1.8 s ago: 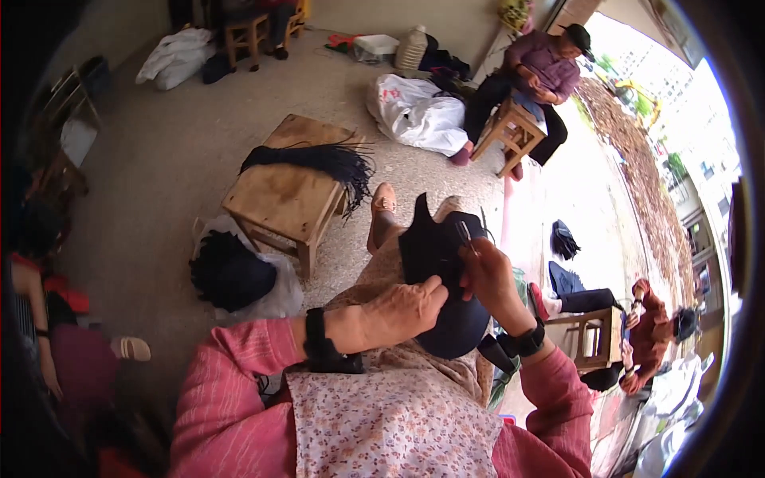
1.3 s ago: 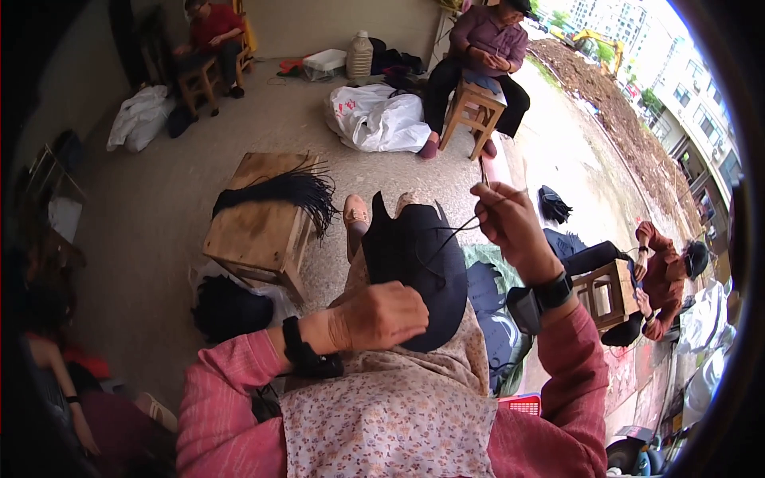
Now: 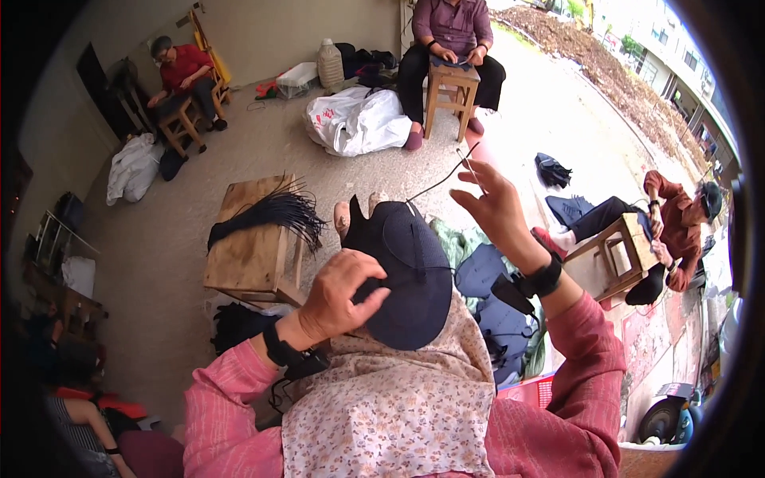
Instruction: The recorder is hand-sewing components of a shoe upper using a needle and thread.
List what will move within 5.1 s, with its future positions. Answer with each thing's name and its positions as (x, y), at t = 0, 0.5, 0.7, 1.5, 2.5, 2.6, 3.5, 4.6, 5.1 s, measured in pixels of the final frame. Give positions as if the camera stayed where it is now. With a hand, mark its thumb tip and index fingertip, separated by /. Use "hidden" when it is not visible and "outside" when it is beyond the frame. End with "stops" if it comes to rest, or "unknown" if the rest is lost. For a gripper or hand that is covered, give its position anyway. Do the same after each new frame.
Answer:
metal lacing needle: (469, 170) (390, 288) (385, 276) (392, 276) (436, 227) (436, 224) (466, 186) (420, 103) (405, 199)
black lace cord: (424, 194) (413, 233) (413, 233) hidden (423, 217) (425, 214) (427, 196) (406, 195) (445, 155)
left hand: (382, 288)/(379, 276) (382, 291)/(380, 283) (391, 294)/(386, 282) (379, 283)/(379, 277) (419, 293)/(412, 235) (420, 294)/(412, 234) (416, 212)/(419, 227) (412, 154)/(433, 153) (451, 175)/(460, 176)
right hand: (453, 186)/(468, 159) (405, 293)/(405, 285) (398, 288)/(401, 279) (397, 286)/(395, 276) (448, 243)/(450, 235) (442, 234)/(445, 224) (461, 201)/(451, 213) (412, 131)/(406, 131) (416, 190)/(411, 188)

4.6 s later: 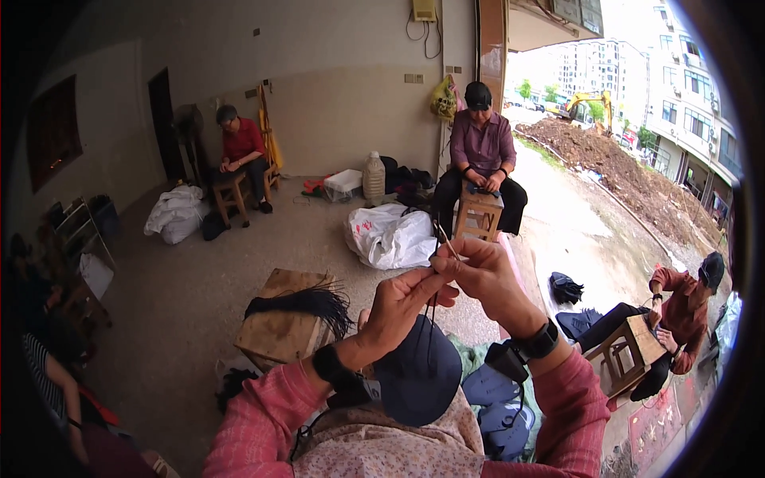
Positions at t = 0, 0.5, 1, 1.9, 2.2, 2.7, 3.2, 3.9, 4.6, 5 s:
dark navy fabric shoe upper: (418, 364) (418, 364) (418, 364) (413, 371) (408, 366) (404, 367) stops
metal lacing needle: (448, 244) (430, 308) (414, 357) (420, 357) (422, 357) (417, 357) (412, 360) (404, 357) (396, 355) (397, 350)
black lace cord: (432, 305) (461, 279) (425, 312) (433, 369) (416, 362) hidden hidden (387, 341) (385, 348) (382, 356)
left hand: (439, 278)/(453, 277) (462, 293)/(469, 294) (437, 293)/(446, 290) (390, 352)/(387, 346) (402, 343)/(400, 333) (405, 349)/(403, 335) (405, 359)/(405, 340) (372, 349)/(373, 349) (377, 339)/(383, 340) (379, 354)/(384, 348)
right hand: (441, 262)/(437, 262) (438, 303)/(435, 301) (423, 373)/(413, 368) (487, 358)/(483, 335) (438, 363)/(436, 356) (431, 366)/(427, 360) (426, 364)/(424, 363) (420, 363)/(422, 360) (412, 363)/(412, 356) (413, 358)/(414, 351)

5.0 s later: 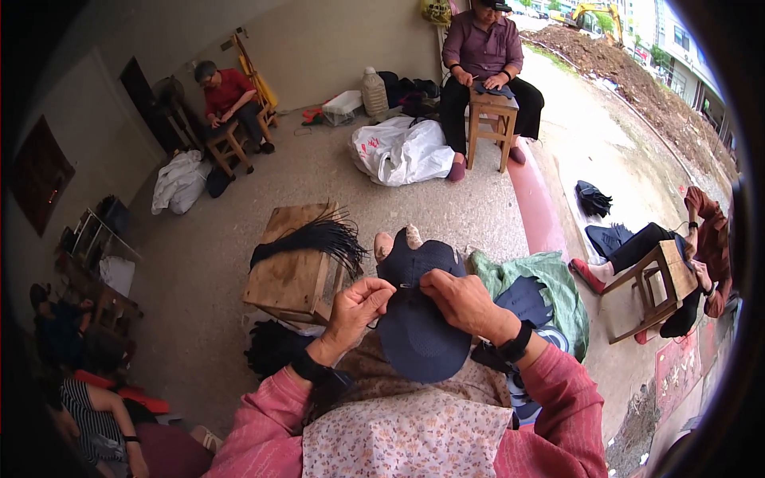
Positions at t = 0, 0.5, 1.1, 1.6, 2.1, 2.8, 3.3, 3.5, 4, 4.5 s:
dark navy fabric shoe upper: (418, 306) (420, 306) (422, 307) (421, 306) (424, 306) (431, 303) (420, 303) (423, 302) (428, 302) (435, 297)
metal lacing needle: (409, 286) (410, 286) (412, 286) (412, 292) (415, 291) (424, 290) (431, 289) (516, 240) (511, 280) (490, 273)
black lace cord: (392, 294) (402, 292) (404, 290) (373, 295) (371, 294) (422, 297) (398, 295) (471, 264) (472, 272) (481, 264)
left hand: (387, 292)/(394, 284) (399, 295)/(398, 288) (403, 292)/(403, 287) (387, 262)/(387, 256) (354, 254)/(378, 273) (386, 270)/(396, 273) (384, 273)/(400, 281) (384, 274)/(402, 282) (394, 283)/(394, 276) (451, 273)/(454, 221)
right hand: (428, 293)/(428, 284) (430, 292)/(430, 284) (431, 291)/(431, 285) (432, 297)/(432, 292) (435, 298)/(435, 293) (538, 286)/(540, 285) (441, 300)/(449, 293) (511, 244)/(523, 245) (497, 287)/(509, 298) (477, 287)/(481, 290)

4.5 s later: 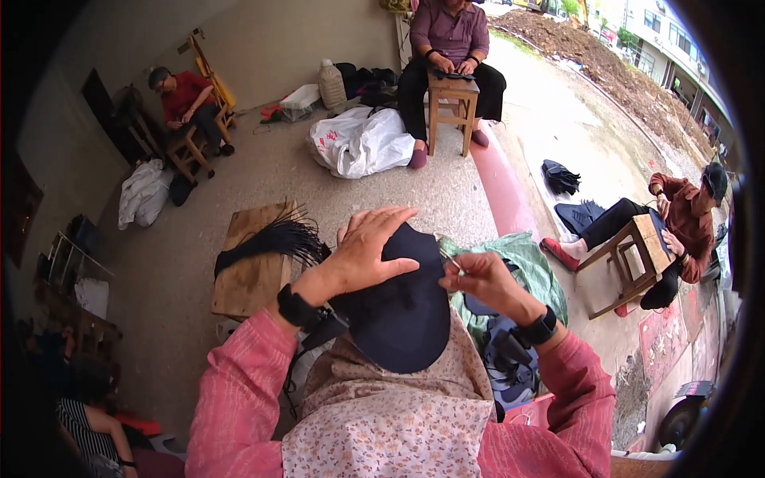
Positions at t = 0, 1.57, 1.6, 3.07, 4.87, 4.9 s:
dark navy fabric shoe upper: (397, 296) (384, 281) (383, 281) (382, 289) stops
metal lacing needle: (455, 264) hidden hidden (371, 285) stops
black lace cord: (445, 256) (359, 257) (359, 257) (349, 267) (368, 275) (368, 275)
left hand: (414, 267)/(413, 213) (376, 286)/(378, 273) (377, 286)/(378, 273) (347, 279)/(352, 273) (356, 278)/(370, 260) (357, 278)/(371, 260)
right hand: (443, 280)/(448, 282) (400, 300)/(390, 287) (400, 301)/(389, 287) (391, 291)/(394, 285) stops

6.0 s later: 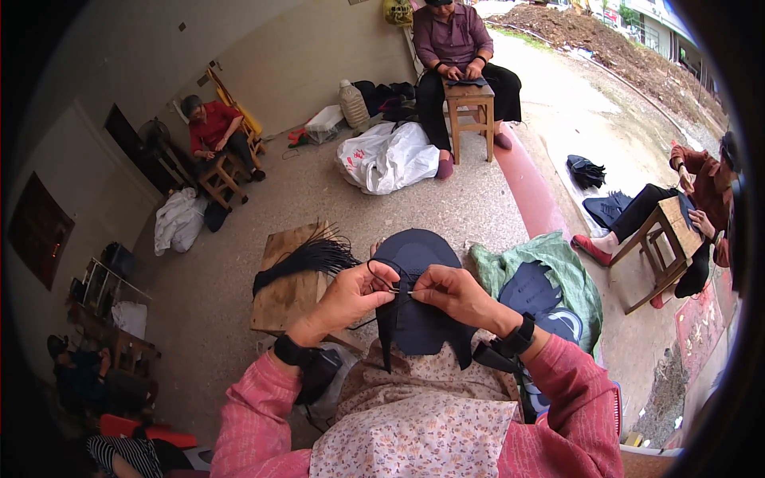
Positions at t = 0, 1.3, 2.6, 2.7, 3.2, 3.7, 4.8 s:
black lace cord: (382, 265) (380, 279) (402, 256) (404, 256) (405, 264) (436, 295) (437, 282)
left hand: (394, 295)/(397, 278) (395, 291)/(402, 286) (394, 299)/(400, 281) (391, 300)/(395, 280) (391, 279)/(395, 274) (390, 276)/(402, 269) (410, 312)/(402, 300)
right hand: (419, 296)/(419, 295) (417, 297)/(419, 295) (413, 298)/(414, 295) (414, 300)/(416, 296) (421, 297)/(422, 293) (516, 275)/(522, 276) (454, 283)/(449, 281)

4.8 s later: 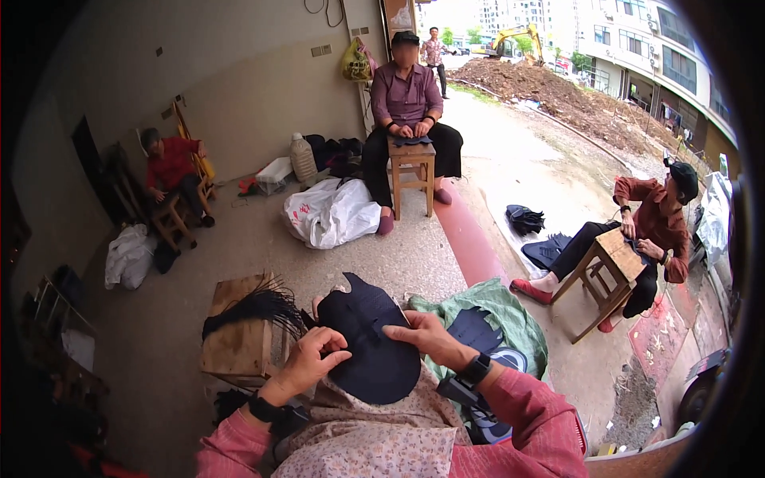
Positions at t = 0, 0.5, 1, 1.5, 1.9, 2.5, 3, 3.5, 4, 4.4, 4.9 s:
dark navy fabric shoe upper: (368, 341) (365, 338) (365, 339) (363, 338) (365, 341) (366, 340) (366, 342) (366, 342) (367, 347) (373, 359) (370, 368)
metal lacing needle: hidden hidden hidden hidden hidden hidden hidden hidden (406, 321) (417, 295) (375, 332)
black lace cord: (373, 329) hidden hidden hidden hidden hidden hidden (378, 326) (385, 326) (398, 318) hidden
left hand: (350, 356)/(342, 345) (348, 353)/(342, 341) (354, 354)/(345, 349) (356, 342)/(341, 343) (355, 341)/(348, 339) (364, 337)/(350, 330) (351, 352)/(342, 341) (353, 330)/(344, 335) (346, 323)/(340, 301) (376, 325)/(376, 318) (371, 321)/(373, 323)
right hand: (389, 329)/(384, 328) (378, 330)/(372, 332) (378, 328)/(373, 332) (375, 329)/(370, 331) (377, 331)/(371, 332) (384, 328)/(379, 338) (385, 326)/(378, 338) (383, 331)/(377, 342) (409, 327)/(409, 338) (431, 302)/(413, 310) (381, 344)/(382, 352)

